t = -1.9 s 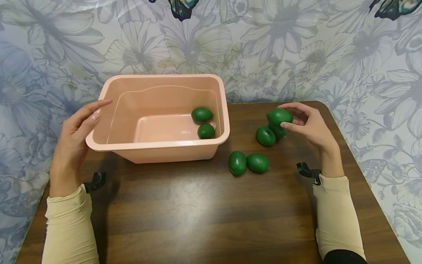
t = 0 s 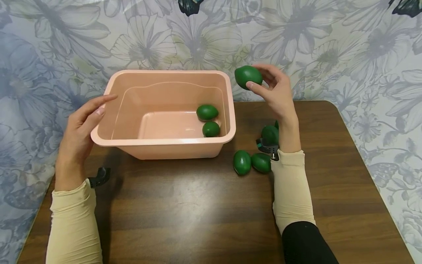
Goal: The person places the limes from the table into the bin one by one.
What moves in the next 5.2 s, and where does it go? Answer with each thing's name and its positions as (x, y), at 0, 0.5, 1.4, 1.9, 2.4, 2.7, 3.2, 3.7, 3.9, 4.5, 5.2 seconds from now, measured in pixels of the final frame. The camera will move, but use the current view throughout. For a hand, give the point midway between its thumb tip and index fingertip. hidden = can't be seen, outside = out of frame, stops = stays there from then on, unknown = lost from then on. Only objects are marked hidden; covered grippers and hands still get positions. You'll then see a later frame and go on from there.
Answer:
green lime: (248, 77) (232, 70) (187, 112) stops
right hand: (244, 75) (228, 70) (216, 76) (221, 77) (233, 81) (238, 86) (246, 88) (263, 98) (268, 99) (275, 105) (273, 119)

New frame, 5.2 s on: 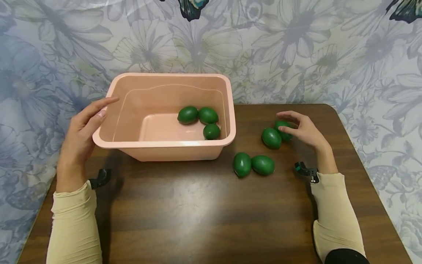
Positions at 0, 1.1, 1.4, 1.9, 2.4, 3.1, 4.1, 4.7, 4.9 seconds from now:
green lime: (285, 130) (287, 131) (288, 127) (291, 114) (285, 108) (269, 97) (240, 78) (219, 83) (217, 83)
right hand: (273, 121) (279, 128) (281, 124) (283, 115) (280, 107) (265, 95) (235, 77) (215, 81) (213, 82)

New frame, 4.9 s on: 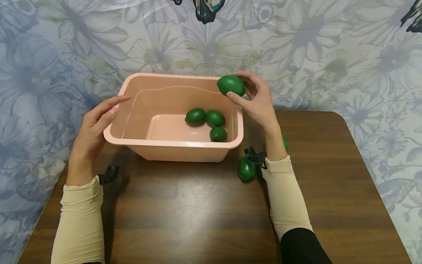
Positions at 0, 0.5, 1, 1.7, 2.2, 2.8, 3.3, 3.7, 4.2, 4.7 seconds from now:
green lime: (231, 86) (227, 89) (158, 133) stops
right hand: (226, 85) (225, 85) (228, 85) (240, 86) (255, 88) (269, 102) (276, 112) (272, 128) (269, 140) (270, 137)

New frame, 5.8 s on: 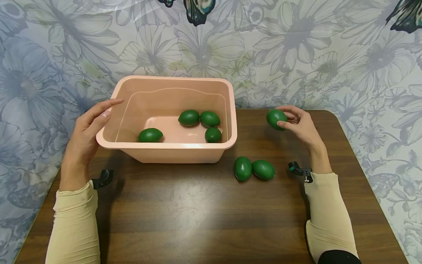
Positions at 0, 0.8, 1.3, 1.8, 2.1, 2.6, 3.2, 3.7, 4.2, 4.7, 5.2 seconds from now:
green lime: (277, 120) (274, 114) (273, 107) (264, 98) (252, 92) (233, 88) (222, 92) (193, 134) stops
right hand: (271, 117) (269, 112) (268, 105) (258, 97) (247, 90) (227, 86) (217, 91) (219, 92) (229, 91) (240, 97) (247, 105)

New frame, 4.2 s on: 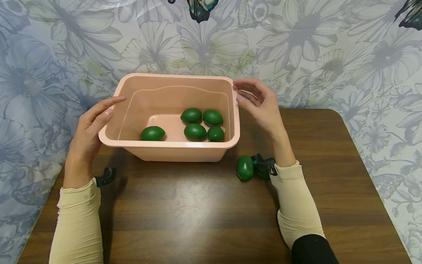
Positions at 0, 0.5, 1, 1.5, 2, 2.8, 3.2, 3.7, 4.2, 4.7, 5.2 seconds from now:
green lime: (262, 170) (262, 170) (262, 170) (262, 170) (262, 170) (268, 169) (267, 164) (266, 150) (263, 148) (263, 129) (259, 108)
right hand: (232, 90) (243, 95) (250, 104) (253, 116) (264, 135) (259, 161) (258, 160) (259, 148) (256, 146) (257, 127) (255, 106)

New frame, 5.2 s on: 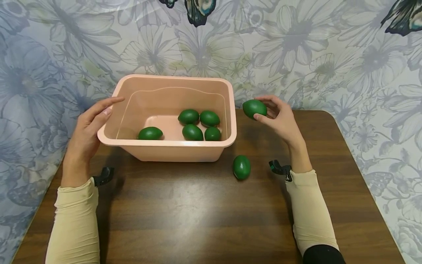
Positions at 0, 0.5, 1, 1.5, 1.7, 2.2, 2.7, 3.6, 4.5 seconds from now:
green lime: (255, 109) (259, 100) (240, 81) (227, 83) (221, 87) (183, 139) stops
right hand: (250, 107) (255, 98) (235, 80) (223, 82) (222, 83) (222, 86) (231, 89) (244, 112) (243, 138)

